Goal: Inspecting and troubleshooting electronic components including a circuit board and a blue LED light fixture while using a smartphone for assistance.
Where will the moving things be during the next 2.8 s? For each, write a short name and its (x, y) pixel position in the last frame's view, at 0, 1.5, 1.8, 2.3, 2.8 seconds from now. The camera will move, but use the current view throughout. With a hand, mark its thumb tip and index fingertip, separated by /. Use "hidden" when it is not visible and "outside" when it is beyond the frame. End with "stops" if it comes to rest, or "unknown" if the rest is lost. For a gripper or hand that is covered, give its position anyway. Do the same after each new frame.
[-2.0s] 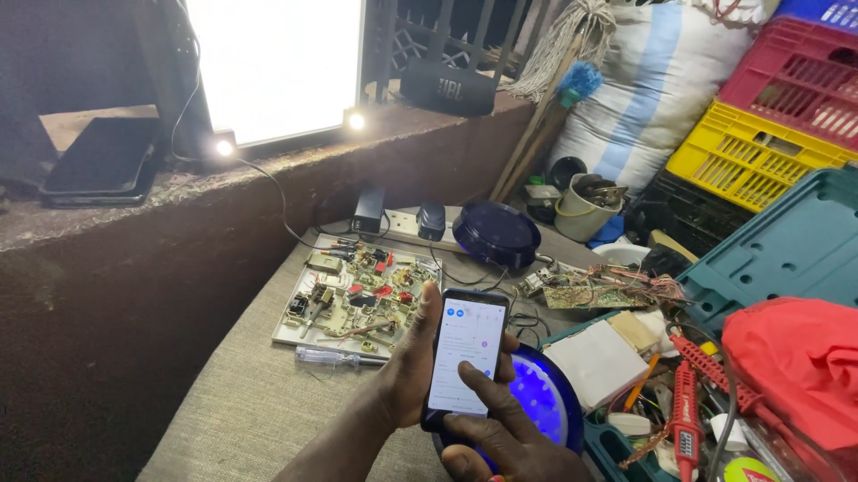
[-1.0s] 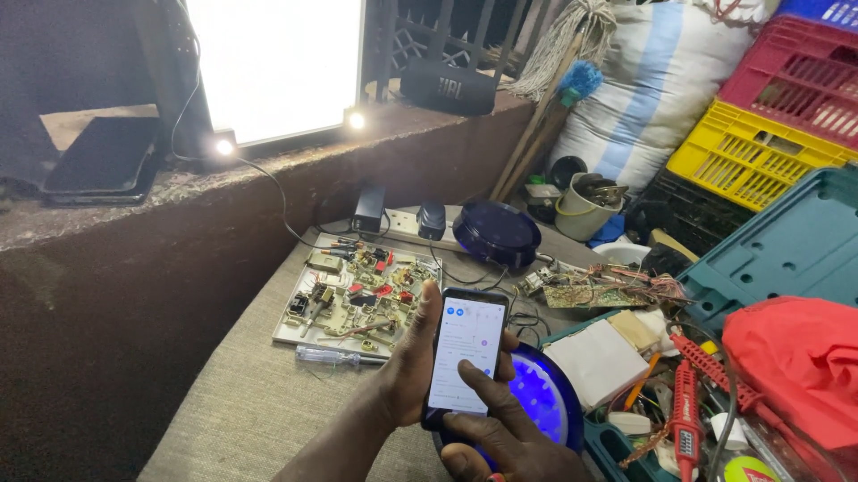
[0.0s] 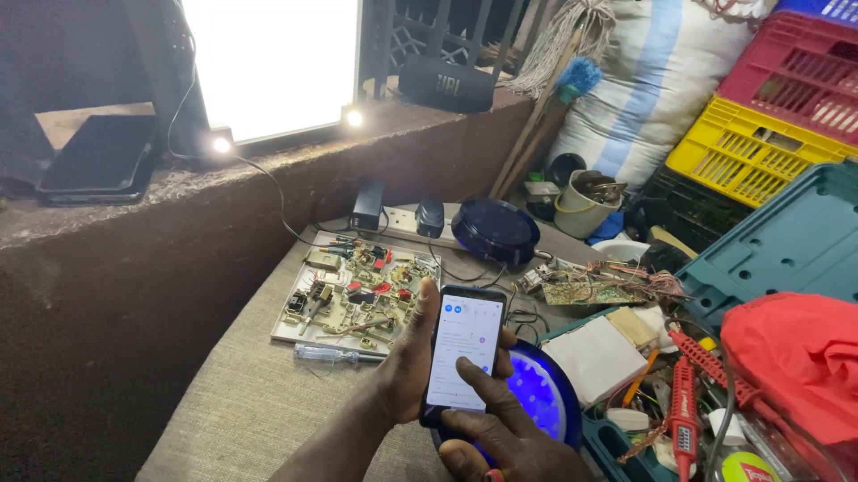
black smartphone: (463, 356) (461, 356) (462, 356) (454, 348) (446, 342)
left hand: (421, 283)/(511, 342) (421, 282)/(510, 342) (421, 282)/(510, 341) (411, 275)/(501, 333) (398, 272)/(494, 321)
right hand: (450, 445)/(441, 410) (449, 450)/(442, 412) (451, 448)/(444, 413) (437, 451)/(454, 467) (436, 455)/(462, 473)

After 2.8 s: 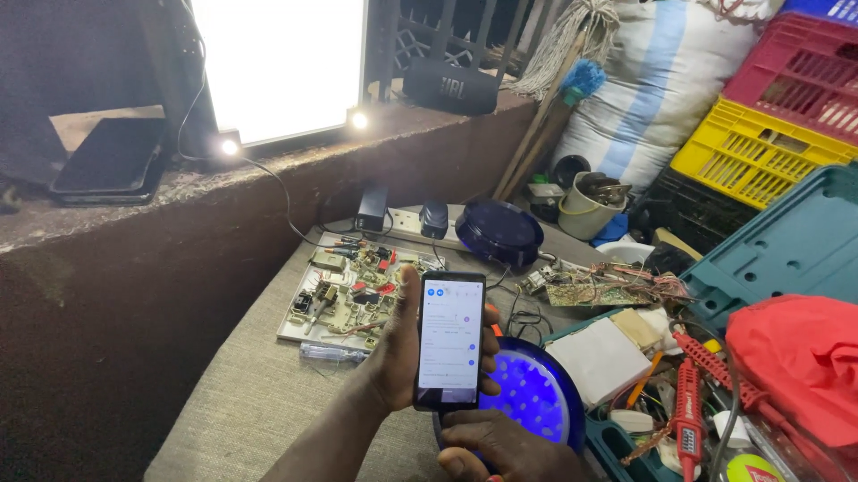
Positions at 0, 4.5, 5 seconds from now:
black smartphone: (450, 340) (101, 120) (108, 123)
left hand: (403, 271)/(498, 320) (141, 154)/(46, 52) (146, 152)/(59, 56)

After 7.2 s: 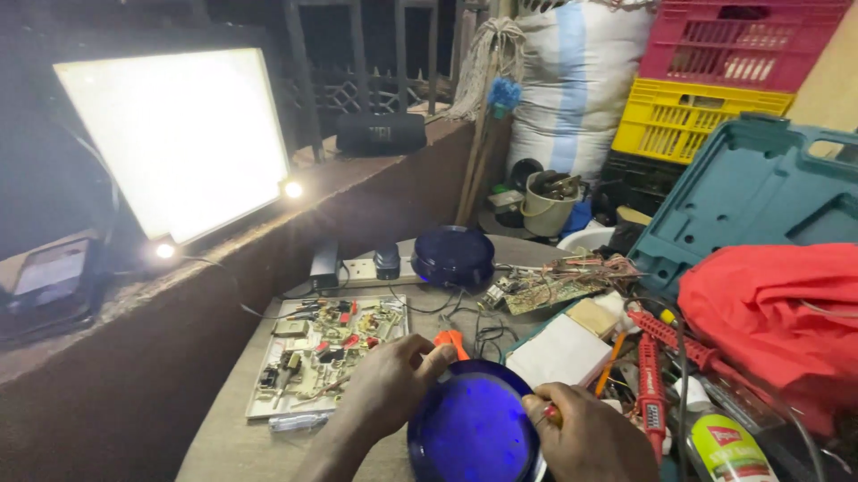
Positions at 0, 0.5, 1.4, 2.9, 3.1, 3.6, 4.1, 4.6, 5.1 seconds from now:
round blue LED light fixture: (475, 426) (473, 435) (466, 393) (488, 385) (478, 375) (439, 364) (427, 381) (434, 375) (452, 380)
small red and yellow screwdriver: (551, 414) (553, 416) (565, 414) (581, 406) (545, 430) (474, 466) (539, 423) (526, 420) (533, 416)
left hand: (450, 350)/(435, 367) (462, 379)/(444, 394) (410, 331)/(415, 349) (434, 346)/(455, 353) (427, 341)/(448, 328) (367, 318)/(447, 319) (383, 339)/(415, 296) (386, 342)/(415, 295) (406, 352)/(428, 301)
right hand: (527, 393)/(535, 401) (523, 404)/(531, 395) (510, 395)/(526, 404) (526, 383)/(542, 374) (480, 410)/(509, 374) (425, 436)/(443, 385) (498, 392)/(499, 377) (475, 404)/(530, 355) (480, 396)/(543, 354)

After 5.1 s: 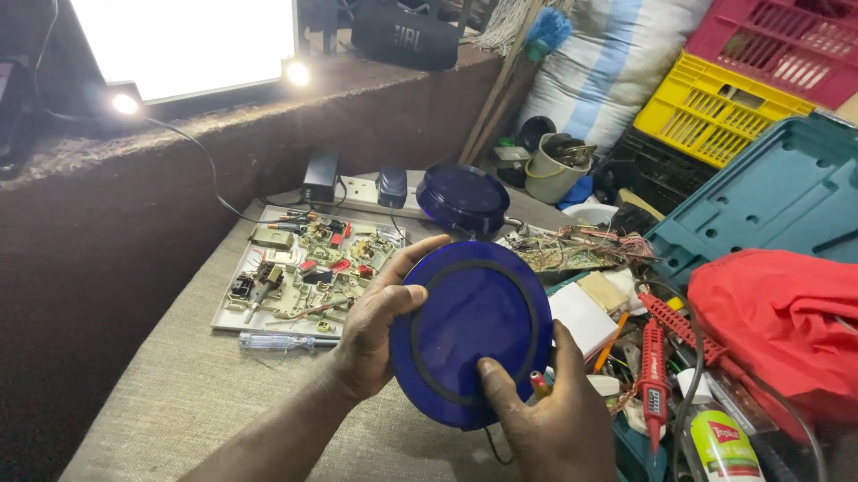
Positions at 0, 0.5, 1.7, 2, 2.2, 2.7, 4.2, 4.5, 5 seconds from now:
round blue LED light fixture: (471, 335) (466, 334) (467, 334) (474, 319) (492, 320) (492, 320) (464, 275) (514, 284) (511, 348)
small red and yellow screwdriver: (539, 384) (537, 382) (535, 384) (575, 382) (601, 380) (602, 374) (587, 379) (610, 368) (620, 369)
left hand: (422, 293)/(448, 240) (417, 293)/(446, 241) (420, 294)/(447, 243) (422, 279)/(444, 238) (437, 282)/(462, 258) (435, 279)/(461, 262) (383, 241)/(433, 236) (446, 287)/(491, 293) (465, 311)/(470, 292)
right hand: (489, 355)/(557, 321) (477, 355)/(545, 324) (480, 357)/(549, 317) (537, 353)/(571, 309) (557, 346)/(588, 304) (551, 340)/(582, 302) (543, 343)/(550, 331) (569, 333)/(576, 308) (585, 332)/(589, 301)

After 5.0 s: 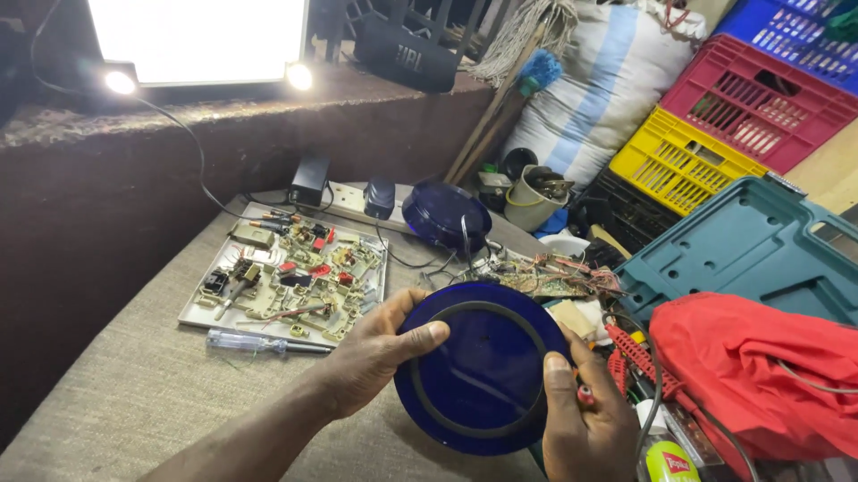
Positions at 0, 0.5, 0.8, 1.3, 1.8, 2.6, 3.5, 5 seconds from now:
round blue LED light fixture: (484, 368) (492, 378) (495, 384) (500, 387) (496, 387) (492, 387) (487, 383) (350, 388)
small red and yellow screwdriver: (586, 396) (567, 394) (563, 392) (567, 391) (571, 396) (565, 398) (570, 397) hidden
left hand: (444, 328)/(449, 309) (461, 344)/(457, 322) (471, 355)/(465, 331) (475, 362)/(470, 331) (473, 358)/(468, 331) (473, 357)/(465, 332) (467, 350)/(457, 328) (345, 265)/(398, 313)
right hand: (556, 357)/(561, 328) (511, 360)/(569, 333) (508, 358)/(577, 339) (520, 360)/(578, 343) (527, 356)/(564, 347) (511, 361)/(551, 356) (524, 358)/(554, 354) (374, 474)/(371, 424)

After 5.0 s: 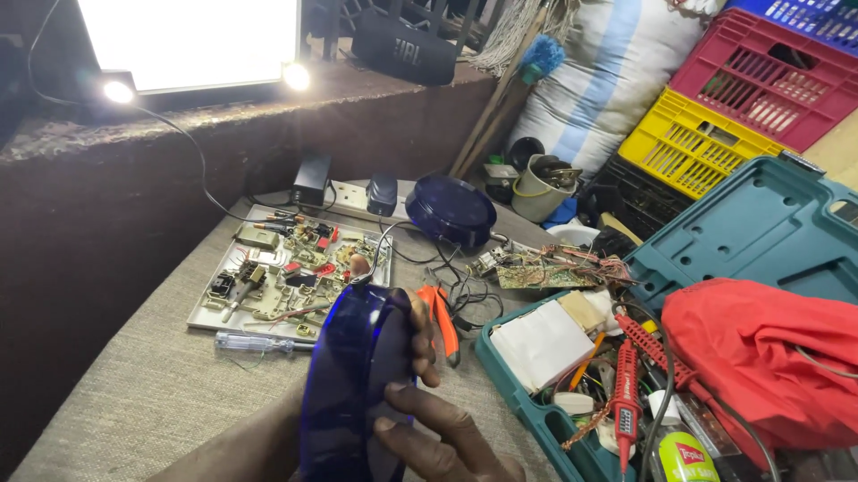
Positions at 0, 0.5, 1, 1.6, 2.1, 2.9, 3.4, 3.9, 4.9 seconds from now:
round blue LED light fixture: (357, 386) (455, 338) (487, 374) (451, 366) (433, 381) (411, 410) (406, 431) (401, 430) (395, 449)
small red and yellow screwdriver: hidden (560, 436) (565, 462) (465, 459) (453, 452) (502, 401) (495, 411) (485, 413) (481, 415)
left hand: (348, 264)/(404, 310) (373, 252)/(433, 278) (440, 312)/(458, 291) (413, 278)/(460, 323) (414, 329)/(436, 300) (411, 339)/(424, 344) (430, 360)/(414, 374) (414, 353)/(372, 368) (402, 355)/(380, 370)
right hand: (382, 470)/(377, 421) (535, 391)/(531, 336) (481, 404)/(533, 359) (399, 412)/(456, 356) (403, 409)/(419, 370) (474, 389)/(483, 374) (464, 402)/(473, 389) (454, 405)/(461, 390) (446, 409)/(454, 385)

